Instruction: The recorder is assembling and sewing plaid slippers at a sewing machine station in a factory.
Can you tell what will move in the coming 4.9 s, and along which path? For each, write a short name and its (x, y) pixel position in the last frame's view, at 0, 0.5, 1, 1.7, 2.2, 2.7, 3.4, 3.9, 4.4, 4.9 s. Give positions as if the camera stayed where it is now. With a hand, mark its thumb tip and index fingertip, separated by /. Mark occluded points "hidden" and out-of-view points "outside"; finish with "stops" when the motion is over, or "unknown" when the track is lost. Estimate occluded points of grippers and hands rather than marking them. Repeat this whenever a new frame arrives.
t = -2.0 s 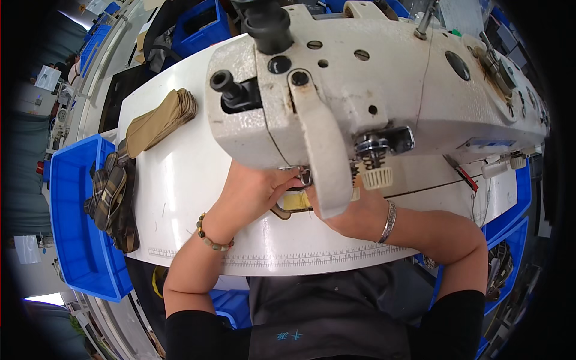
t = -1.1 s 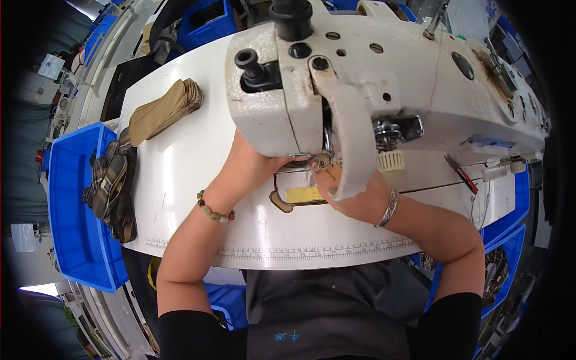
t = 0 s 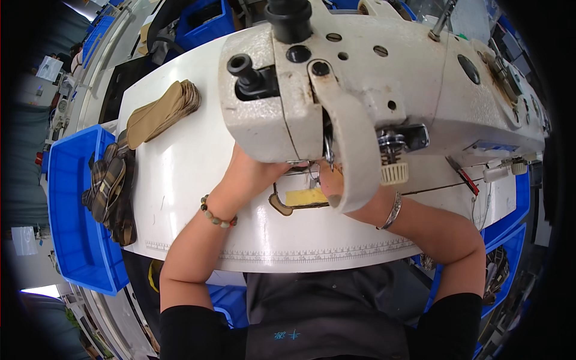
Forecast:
plaid slipper with tan sole: hidden hidden hidden (225, 126) (222, 144) (223, 144) (226, 145) (224, 145) (221, 156) (219, 162)
left hand: (296, 160)/(300, 137) (297, 166)/(301, 144) (299, 157)/(303, 141) (292, 166)/(299, 149) (292, 159)/(300, 140) (289, 157)/(299, 140) (294, 162)/(300, 146) (296, 158)/(302, 137) (300, 159)/(301, 142) (297, 184)/(298, 174)
right hand: (321, 179)/(323, 176) (319, 182)/(317, 179) (332, 191)/(323, 183) (322, 187)/(324, 182) (316, 191)/(318, 187) (311, 195)/(310, 188) (321, 190)/(313, 181) (324, 195)/(318, 187) (321, 191)/(314, 181) (323, 203)/(330, 201)

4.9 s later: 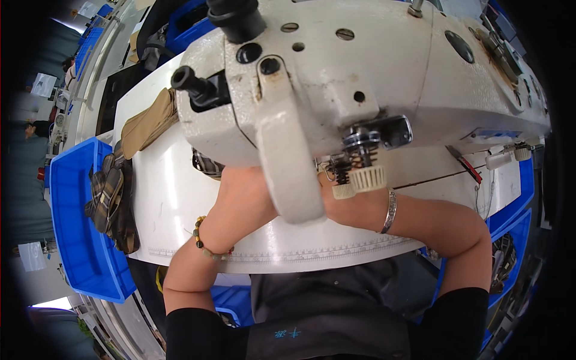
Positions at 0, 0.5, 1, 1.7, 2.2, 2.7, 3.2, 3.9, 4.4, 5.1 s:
plaid slipper with tan sole: (212, 166) (214, 167) (219, 170) (215, 169) (217, 175) (221, 169) (219, 177) (212, 202) (306, 183) (286, 215)
left hand: (291, 182)/(291, 172) (294, 179)/(289, 166) (295, 179)/(294, 176) (292, 179)/(289, 172) (287, 183)/(286, 179) (286, 181)/(297, 168) (284, 179)/(283, 177) (288, 180)/(291, 167) (291, 182)/(284, 171) (285, 195)/(288, 182)
right hand: (319, 199)/(326, 197) (318, 199)/(324, 196) (321, 198)/(324, 196) (319, 187)/(326, 183) (318, 190)/(306, 179) (312, 185)/(304, 177) (317, 185)/(306, 176) (323, 185)/(331, 183) (320, 181)/(329, 179) (309, 174)/(317, 169)

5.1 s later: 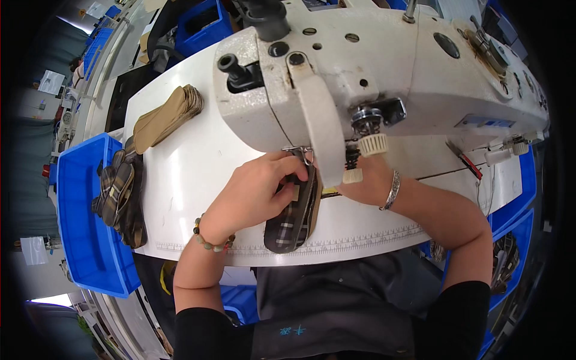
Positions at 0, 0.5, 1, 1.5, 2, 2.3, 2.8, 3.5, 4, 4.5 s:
plaid slipper with tan sole: (295, 209) (290, 202) (290, 197) (295, 211) (290, 211) (289, 218) (297, 222) (302, 225) (305, 213) (309, 186)
left hand: (295, 189)/(299, 177) (292, 165)/(294, 160) (269, 172)/(282, 160) (295, 174)/(298, 161) (289, 177)/(304, 162) (290, 184)/(302, 172) (297, 176)/(307, 163) (297, 196)/(306, 187) (300, 183)/(307, 170) (303, 196)/(306, 193)
right hand: (318, 170)/(325, 167) (325, 172)/(316, 159) (320, 206)/(320, 200) (326, 192)/(316, 182) (319, 204)/(309, 184) (321, 202)/(316, 191) (323, 200)/(327, 195) (326, 221)/(325, 209) (324, 212)/(327, 202) (325, 224)/(329, 211)

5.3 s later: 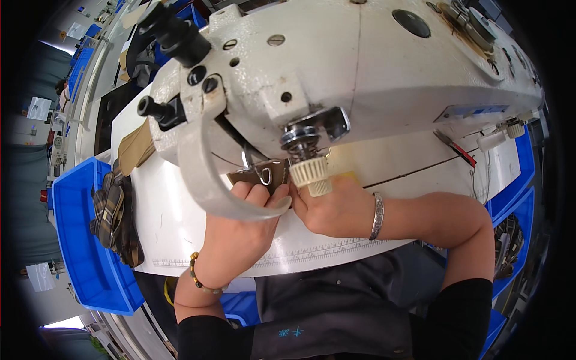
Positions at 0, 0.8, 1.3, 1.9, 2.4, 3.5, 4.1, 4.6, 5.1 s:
plaid slipper with tan sole: (264, 175) (280, 173) (284, 171) (281, 170) (285, 172) hidden (204, 163) (205, 167) (206, 171)
left hand: (277, 214)/(280, 195) (287, 200)/(291, 195) (281, 173)/(278, 171) (262, 173)/(270, 169) (268, 180)/(277, 170) (267, 175)/(273, 165) (261, 184)/(269, 174) (264, 181)/(273, 172) (270, 182)/(275, 173)
right hand: (306, 207)/(312, 198) (307, 227)/(309, 214) (308, 205)/(308, 199) (304, 201)/(308, 199) (303, 199)/(294, 188) (314, 171)/(319, 171) (314, 189)/(316, 186) (310, 180)/(305, 177) (308, 186)/(320, 180)

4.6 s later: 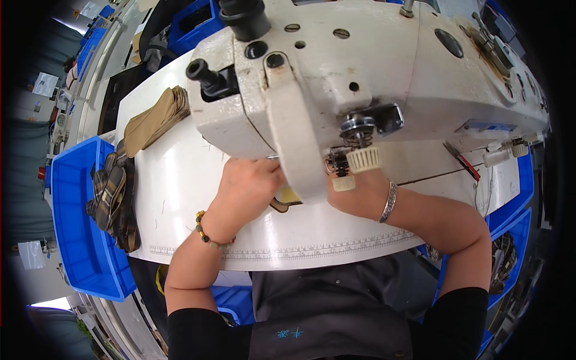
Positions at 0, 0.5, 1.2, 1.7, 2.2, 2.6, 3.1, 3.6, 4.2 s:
plaid slipper with tan sole: (215, 155) (216, 159) (212, 156) (214, 151) (308, 230) (495, 268) hidden hidden hidden
tan fabric sole piece: hidden hidden hidden hidden hidden hidden (156, 118) (160, 115) (248, 193)
left hand: (274, 175)/(285, 166) (281, 176)/(287, 168) (272, 169)/(282, 163) (274, 161)/(280, 156) (328, 251)/(338, 251) (237, 202)/(235, 193) (164, 113)/(163, 111) (171, 109)/(167, 112) (249, 193)/(244, 185)
right hand: (320, 178)/(315, 175) (317, 184)/(329, 178) (319, 190)/(324, 189) (318, 185)/(321, 185) (335, 231)/(332, 209) (502, 289)/(506, 280) outside unknown

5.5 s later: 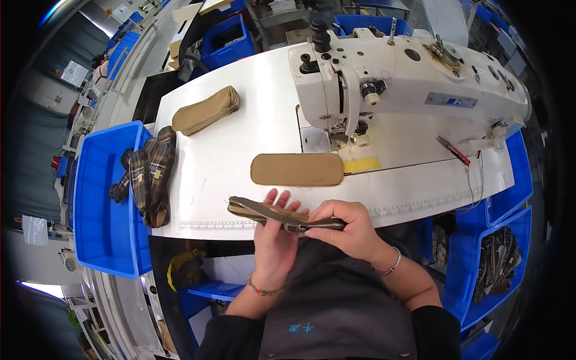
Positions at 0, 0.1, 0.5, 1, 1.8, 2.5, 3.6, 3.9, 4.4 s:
tan fabric sole piece: (297, 169) (297, 169) (297, 169) (297, 169) (297, 169) (297, 169) (297, 166) (311, 181) (312, 184)
plaid slipper upper: (284, 218) (292, 224) (326, 227) (310, 260) (323, 243) (320, 254) (292, 224) (281, 167) (282, 177)
left hand: (276, 214)/(269, 191) (276, 214)/(249, 188) (312, 241)/(310, 237) (280, 221)/(280, 234) (311, 239)/(311, 236) (324, 255)/(328, 245) (289, 194)/(291, 197) (316, 149)/(314, 148) (312, 154)/(309, 154)
right hand: (310, 234)/(317, 225) (318, 237)/(327, 231) (335, 233)/(336, 219) (325, 270)/(319, 255) (334, 244)/(337, 244) (332, 232)/(332, 240) (334, 204)/(329, 173) (322, 205)/(313, 172) (332, 201)/(321, 186)

